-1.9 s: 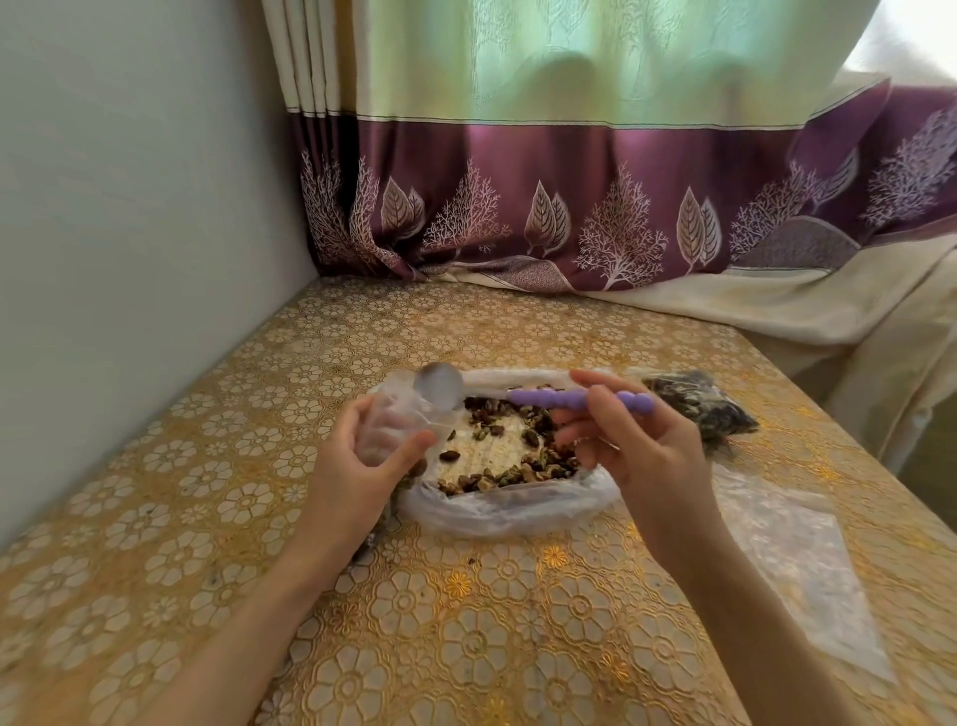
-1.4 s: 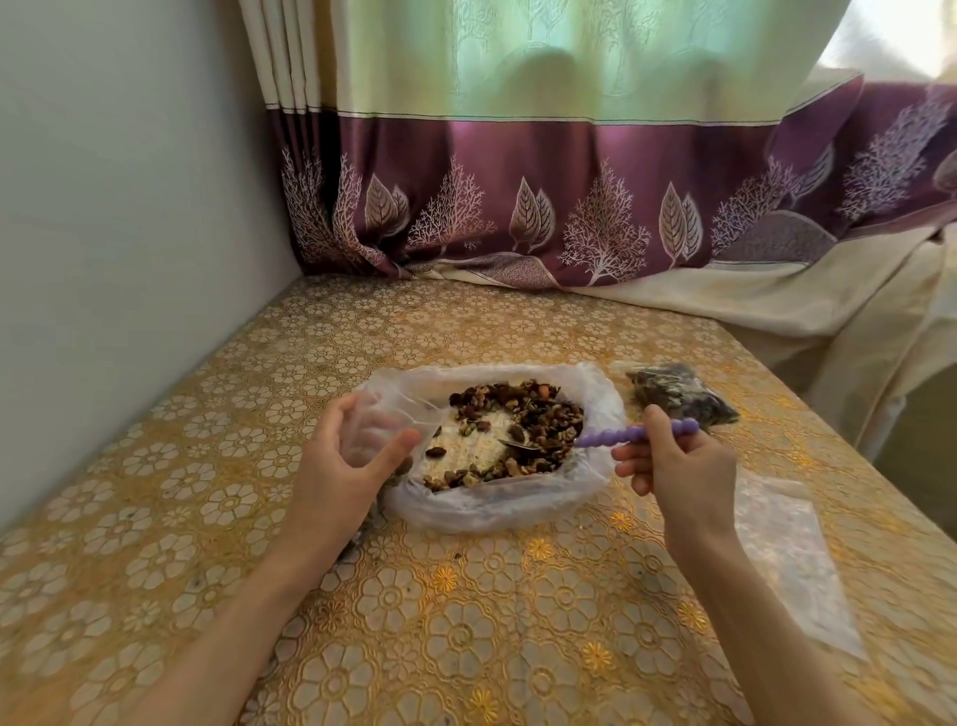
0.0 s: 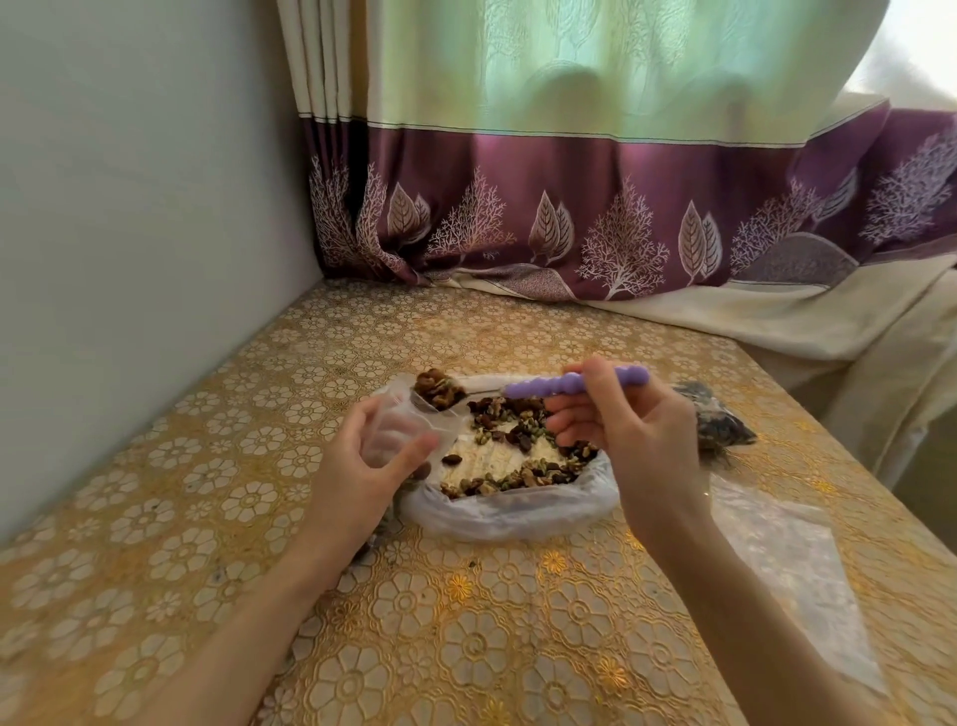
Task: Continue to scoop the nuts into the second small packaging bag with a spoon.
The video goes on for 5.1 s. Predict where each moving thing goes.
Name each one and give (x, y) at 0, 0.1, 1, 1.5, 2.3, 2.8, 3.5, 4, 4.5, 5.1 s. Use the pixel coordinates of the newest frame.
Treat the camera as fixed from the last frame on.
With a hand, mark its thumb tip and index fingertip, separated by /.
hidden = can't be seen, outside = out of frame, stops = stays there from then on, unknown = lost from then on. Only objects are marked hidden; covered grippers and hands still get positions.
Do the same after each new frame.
metal spoon with purple handle: (526, 389) (499, 395) (590, 451) (595, 426) (588, 407) (501, 401) (613, 403) (606, 431) (607, 431) (517, 345)
small clear zip bag of nuts: (398, 452) (391, 450) (361, 454) (392, 451) (406, 453) (399, 455) stops
left hand: (444, 439)/(409, 399) (439, 430)/(411, 401) (387, 399)/(365, 374) (421, 433)/(390, 384) (444, 482)/(413, 412) (439, 474)/(405, 410) (436, 471)/(406, 410) (436, 471)/(404, 406) (438, 470)/(404, 404) (438, 472)/(407, 412)
right hand: (584, 361)/(557, 385) (549, 369)/(526, 384) (642, 421)/(617, 449) (628, 412)/(605, 426) (640, 390)/(614, 406) (548, 385)/(528, 387) (666, 370)/(643, 385) (639, 382)/(625, 410) (646, 394)/(632, 415) (559, 293)/(543, 324)

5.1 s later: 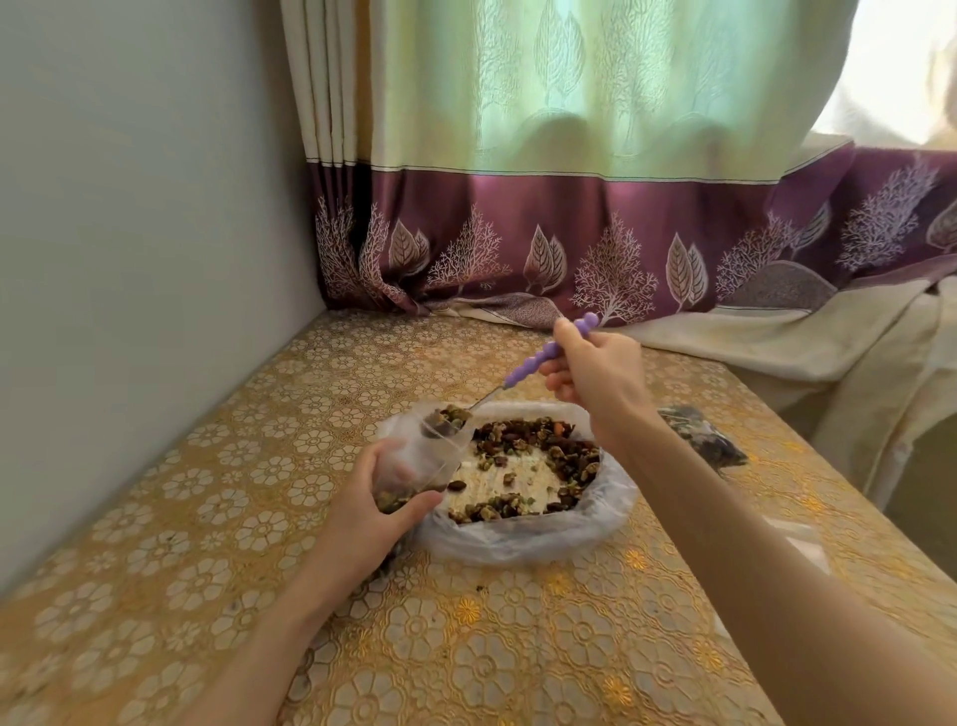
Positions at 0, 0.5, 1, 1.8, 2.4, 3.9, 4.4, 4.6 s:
metal spoon with purple handle: (517, 376) (492, 364) (597, 421) (561, 468) (574, 388) (580, 439) (524, 476) (538, 471)
right hand: (556, 327)/(541, 356) (519, 300)/(509, 341) (637, 379)/(620, 405) (590, 422)/(581, 451) (617, 355)/(602, 374) (617, 393)/(594, 420) (562, 429)/(547, 458) (581, 429)/(566, 455)

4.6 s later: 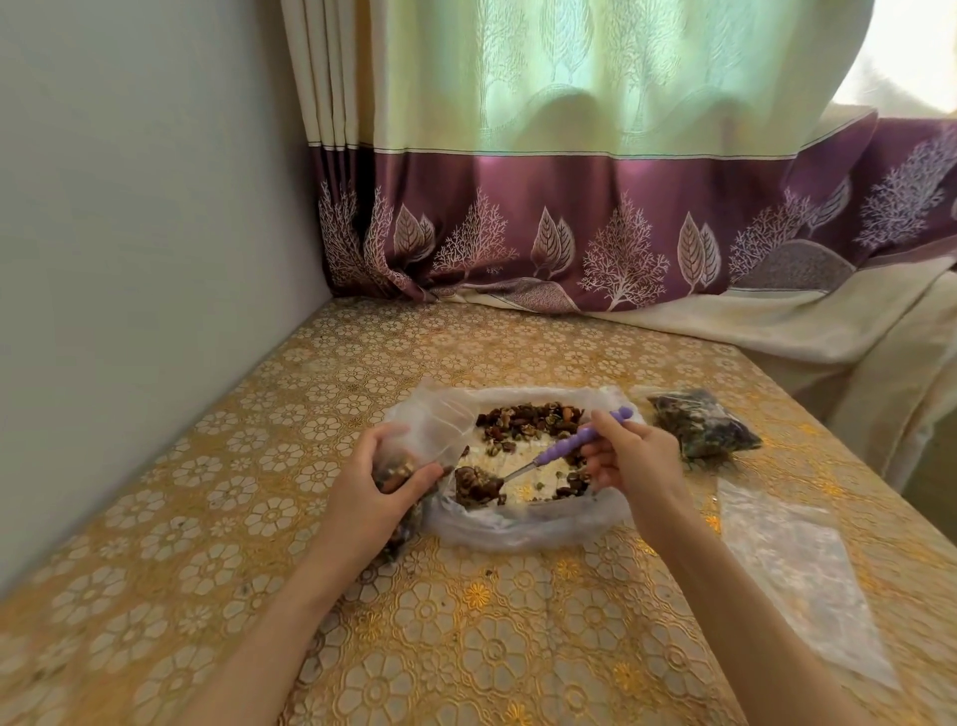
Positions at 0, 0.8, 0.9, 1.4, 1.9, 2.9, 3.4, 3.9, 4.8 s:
metal spoon with purple handle: (547, 455) (541, 365) (515, 371) (541, 352) (569, 440) (561, 425) (564, 386) (503, 403) (616, 453)
left hand: (443, 471)/(418, 429) (444, 473)/(417, 433) (444, 472)/(417, 438) (428, 456)/(401, 424) (429, 455)/(404, 426) (437, 461)/(413, 424) (442, 473)/(411, 430) stops
right hand: (590, 413)/(576, 439) (596, 320)/(578, 351) (563, 321)/(546, 355) (602, 325)/(581, 344) (617, 413)/(602, 427) (597, 412)/(574, 426) (621, 372)/(599, 386) (547, 399)/(538, 391) (665, 424)/(650, 455)

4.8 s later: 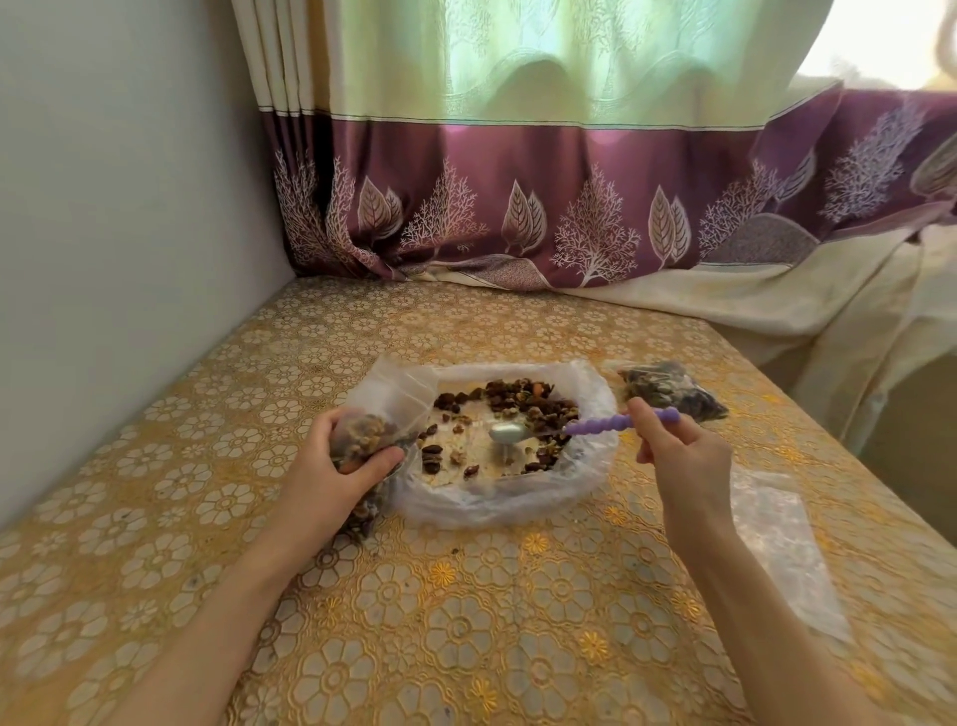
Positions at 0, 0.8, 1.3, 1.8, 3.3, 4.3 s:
metal spoon with purple handle: (583, 427) (593, 422) (571, 374) (442, 379) (575, 405) (498, 375)
left hand: (403, 455)/(370, 413) (404, 454)/(368, 413) (409, 459)/(371, 413) (399, 448)/(373, 417) (387, 432)/(377, 416) (411, 459)/(378, 417)
right hand: (632, 396)/(617, 426) (634, 404)/(620, 421) (626, 357)/(609, 374) (489, 358)/(481, 365) (610, 389)/(591, 404) (556, 359)/(537, 373)

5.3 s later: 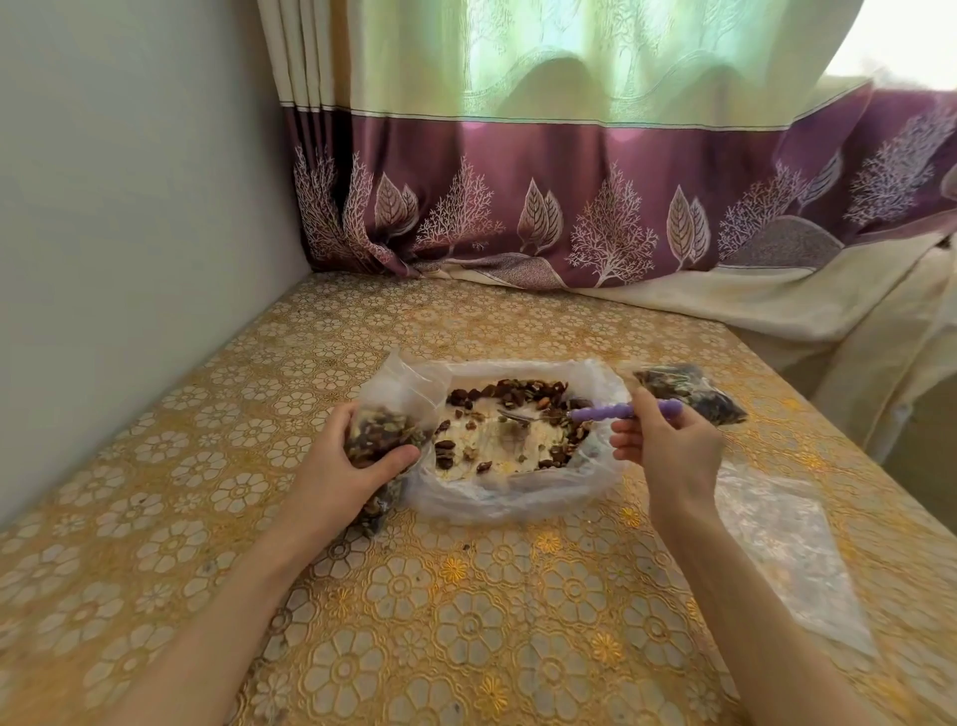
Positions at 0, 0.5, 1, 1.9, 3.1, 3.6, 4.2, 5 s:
metal spoon with purple handle: (588, 413) (596, 402) (593, 402) (488, 382) (585, 392) (559, 394) (548, 356) (523, 317)
small clear zip bag of nuts: (387, 434) (387, 434) (387, 434) (389, 433) (391, 434) (391, 435) (386, 434) (354, 433)
left hand: (421, 451)/(389, 413) (423, 452)/(389, 419) (422, 450)/(389, 419) (425, 457)/(392, 414) (426, 455)/(396, 415) (424, 455)/(395, 415) (425, 454)/(394, 414) (379, 413)/(367, 389)
right hand: (639, 385)/(622, 408) (631, 379)/(620, 398) (639, 390)/(625, 400) (542, 380)/(529, 370) (632, 361)/(618, 380) (597, 375)/(576, 390) (610, 333)/(589, 352) (588, 302)/(570, 312)

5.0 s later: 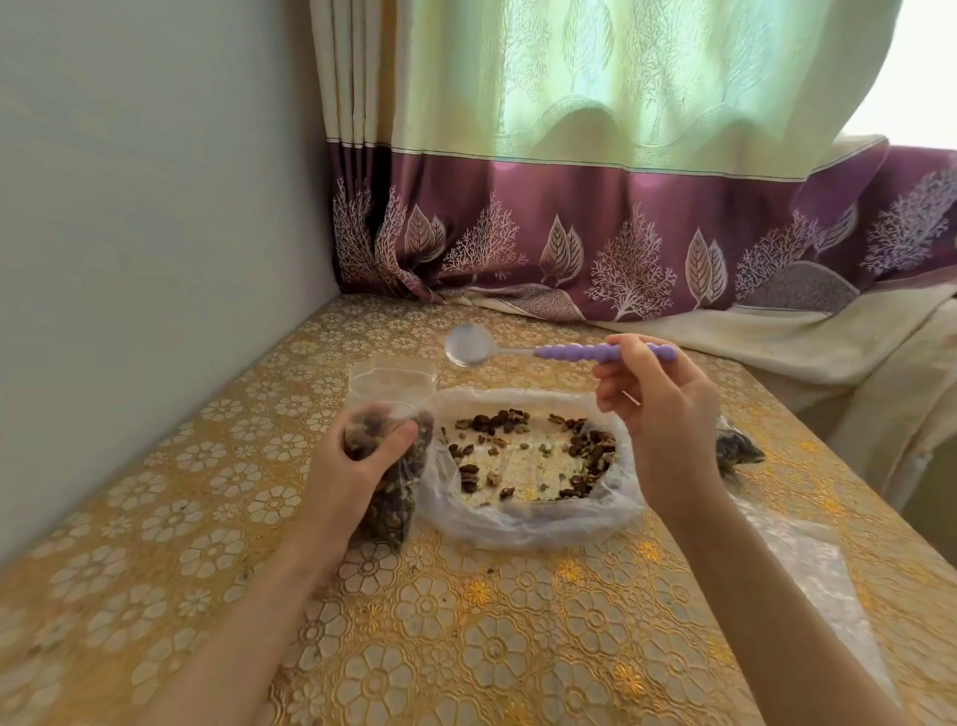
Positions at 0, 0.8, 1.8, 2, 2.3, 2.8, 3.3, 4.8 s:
metal spoon with purple handle: (556, 352) (572, 416) (542, 365) (506, 365) (486, 369) (589, 398) (623, 437) (582, 385)
small clear zip bag of nuts: (389, 454) (391, 453) (402, 449) (402, 448) (400, 444) (399, 448) (401, 449) (413, 458)
left hand: (415, 436)/(402, 411) (418, 436)/(398, 421) (434, 454)/(403, 421) (434, 456)/(401, 419) (437, 457)/(400, 409) (436, 458)/(404, 425) (436, 458)/(406, 423) (449, 474)/(419, 428)
right hand: (619, 341)/(602, 350) (607, 395)/(590, 413) (598, 345)/(579, 363) (563, 337)/(546, 360) (540, 343)/(525, 356) (636, 359)/(617, 381) (655, 369)/(643, 401) (642, 348)/(616, 375)

